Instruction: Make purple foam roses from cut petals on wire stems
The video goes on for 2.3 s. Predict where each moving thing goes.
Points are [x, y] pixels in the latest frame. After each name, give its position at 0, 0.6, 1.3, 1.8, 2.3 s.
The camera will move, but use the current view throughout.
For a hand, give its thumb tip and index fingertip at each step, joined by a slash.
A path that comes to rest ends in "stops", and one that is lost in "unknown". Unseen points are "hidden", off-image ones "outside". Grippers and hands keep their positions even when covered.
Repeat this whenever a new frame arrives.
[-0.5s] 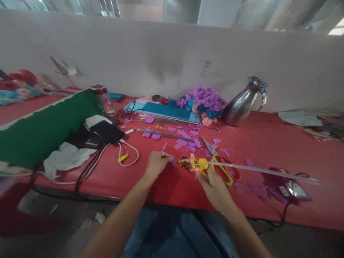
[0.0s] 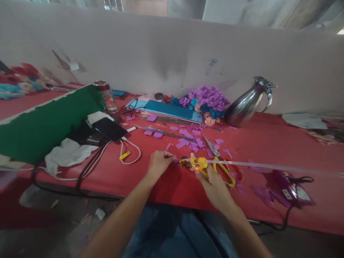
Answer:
right hand: [197, 170]/[197, 168] [199, 170]/[199, 170] [199, 171]/[200, 170] [200, 169]/[201, 168] [204, 166]/[204, 166]

